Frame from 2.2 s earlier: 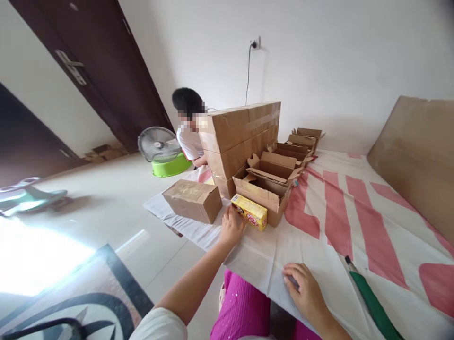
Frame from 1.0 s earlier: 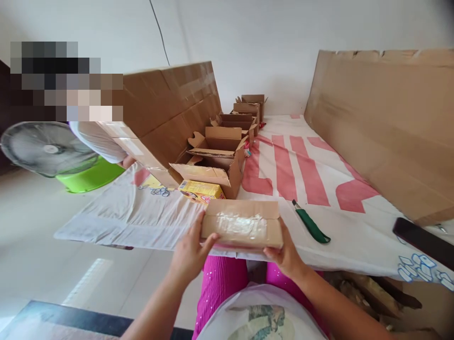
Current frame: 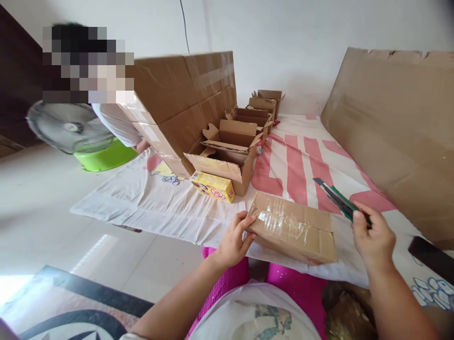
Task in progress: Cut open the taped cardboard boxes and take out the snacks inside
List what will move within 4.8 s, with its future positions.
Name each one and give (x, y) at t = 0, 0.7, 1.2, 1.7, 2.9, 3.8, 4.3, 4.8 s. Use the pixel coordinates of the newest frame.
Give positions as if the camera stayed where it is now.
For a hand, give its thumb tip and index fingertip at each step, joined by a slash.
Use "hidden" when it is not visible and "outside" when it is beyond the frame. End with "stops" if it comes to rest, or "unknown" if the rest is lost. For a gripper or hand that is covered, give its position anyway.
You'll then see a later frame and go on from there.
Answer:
green utility knife: (342, 202) (278, 211) (288, 214) (336, 227) hidden (345, 250) stops
left hand: (251, 234)/(254, 218) (251, 234)/(253, 218) (252, 234)/(254, 219) (252, 234)/(253, 218) (251, 235)/(249, 217) (250, 233)/(250, 223) (254, 224)/(250, 222) (231, 243)/(228, 247)
right hand: (356, 213)/(353, 204) (295, 216)/(286, 206) (310, 219)/(298, 210) (361, 235)/(346, 222) unknown

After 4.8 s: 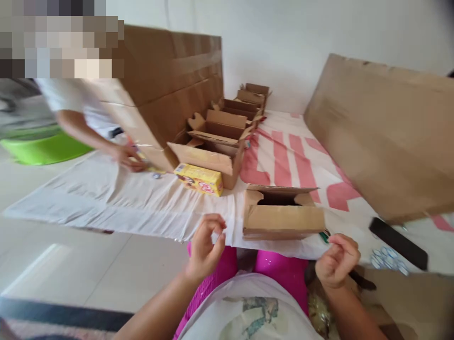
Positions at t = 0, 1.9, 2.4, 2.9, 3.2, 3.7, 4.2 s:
bunch of blue-white paper tokens: (387, 259) (302, 265) (287, 273) (282, 271) (282, 272) (282, 270) (296, 261)
left hand: (226, 233)/(223, 237) (283, 268)/(280, 259) (288, 276)/(282, 269) (285, 269)/(279, 266) (285, 272)/(278, 269) (285, 270)/(278, 266) (300, 268)/(286, 256)
right hand: (324, 254)/(331, 236) (307, 264)/(315, 261) (282, 279)/(285, 271) (405, 258)/(400, 271) (394, 255)/(397, 267) (388, 251)/(393, 264) (308, 264)/(310, 265)

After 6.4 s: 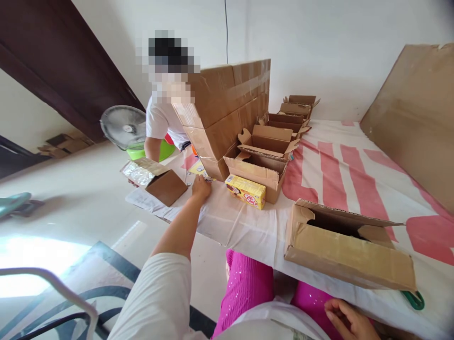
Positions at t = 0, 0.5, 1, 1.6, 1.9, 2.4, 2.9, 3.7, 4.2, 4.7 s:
small stack of blue-white paper tokens: outside outside outside outside outside outside (355, 337) hidden hidden hidden
single blue-white paper token: (204, 177) (229, 194) (270, 223) (277, 241) (279, 245) (280, 246) hidden hidden hidden hidden

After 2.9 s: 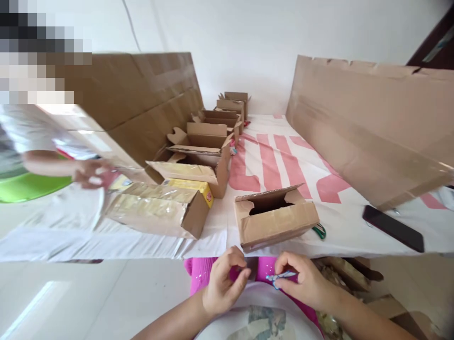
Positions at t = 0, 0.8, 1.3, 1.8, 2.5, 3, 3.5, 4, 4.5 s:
small taped cardboard box: (275, 218) (275, 218) (275, 218) (275, 218) (278, 221) (270, 233) (268, 229) (270, 227) (269, 224)
right hand: (278, 282)/(278, 279) (251, 270)/(252, 275) unknown

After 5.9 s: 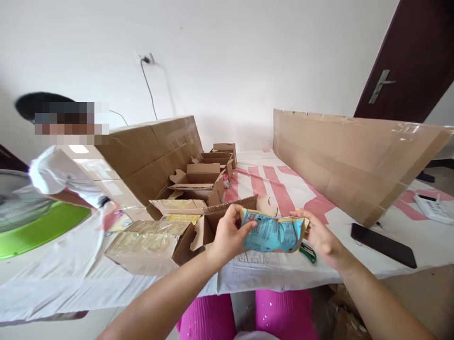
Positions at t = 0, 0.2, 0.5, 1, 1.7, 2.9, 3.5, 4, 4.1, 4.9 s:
small taped cardboard box: (231, 222) (231, 222) (231, 222) (231, 222) (231, 222) (207, 258) (202, 239) (208, 222) (209, 218) (210, 202)
blue snack packet: (273, 233) (264, 182) (246, 176) (254, 174) (245, 259) (208, 295) (200, 272) (201, 252) (202, 249) (207, 228)
left hand: (255, 220)/(245, 216) (242, 172)/(234, 171) (231, 169)/(226, 172) (237, 170)/(230, 173) (221, 273)/(224, 278) (179, 295)/(179, 297) (186, 264)/(187, 265) (191, 246)/(191, 248) (193, 243)/(192, 242) (199, 223)/(197, 222)
right hand: (314, 238)/(298, 210) (281, 181)/(290, 165) (258, 163)/(260, 167) (275, 161)/(275, 169) (276, 253)/(273, 243) unknown

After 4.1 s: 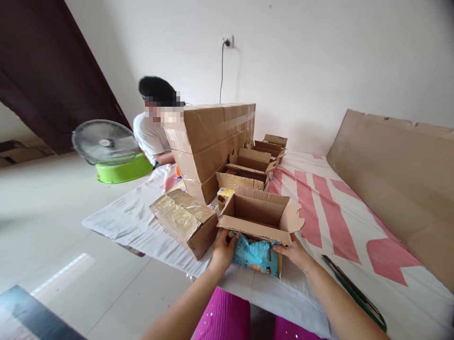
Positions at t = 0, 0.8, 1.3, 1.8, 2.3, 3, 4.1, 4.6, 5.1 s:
small taped cardboard box: (258, 217) (258, 199) (261, 188) (259, 183) (248, 180) stops
heavily taped cardboard box: (184, 222) (184, 222) (184, 222) (184, 222) (184, 222) (184, 222) (184, 222) (262, 240) (312, 263)
green utility knife: (356, 294) (356, 294) (356, 294) (356, 294) (356, 294) (356, 294) (356, 294) (356, 294) (358, 278)
blue snack packet: (255, 255) (260, 231) (263, 215) (261, 210) (240, 205) stops
left hand: (234, 235)/(233, 233) (241, 215)/(239, 214) (247, 200)/(245, 201) (245, 193)/(242, 193) (255, 209)/(252, 205) (230, 183)/(223, 183) (155, 182)/(156, 179) (230, 247)/(229, 240) (271, 273)/(269, 263)
right hand: (273, 246)/(273, 227) (272, 222)/(274, 207) (273, 206)/(276, 198) (270, 201)/(272, 197) (261, 200)/(262, 199) (261, 215)/(263, 207) (259, 217)/(260, 208) (298, 257)/(288, 242) (360, 301)/(349, 286)

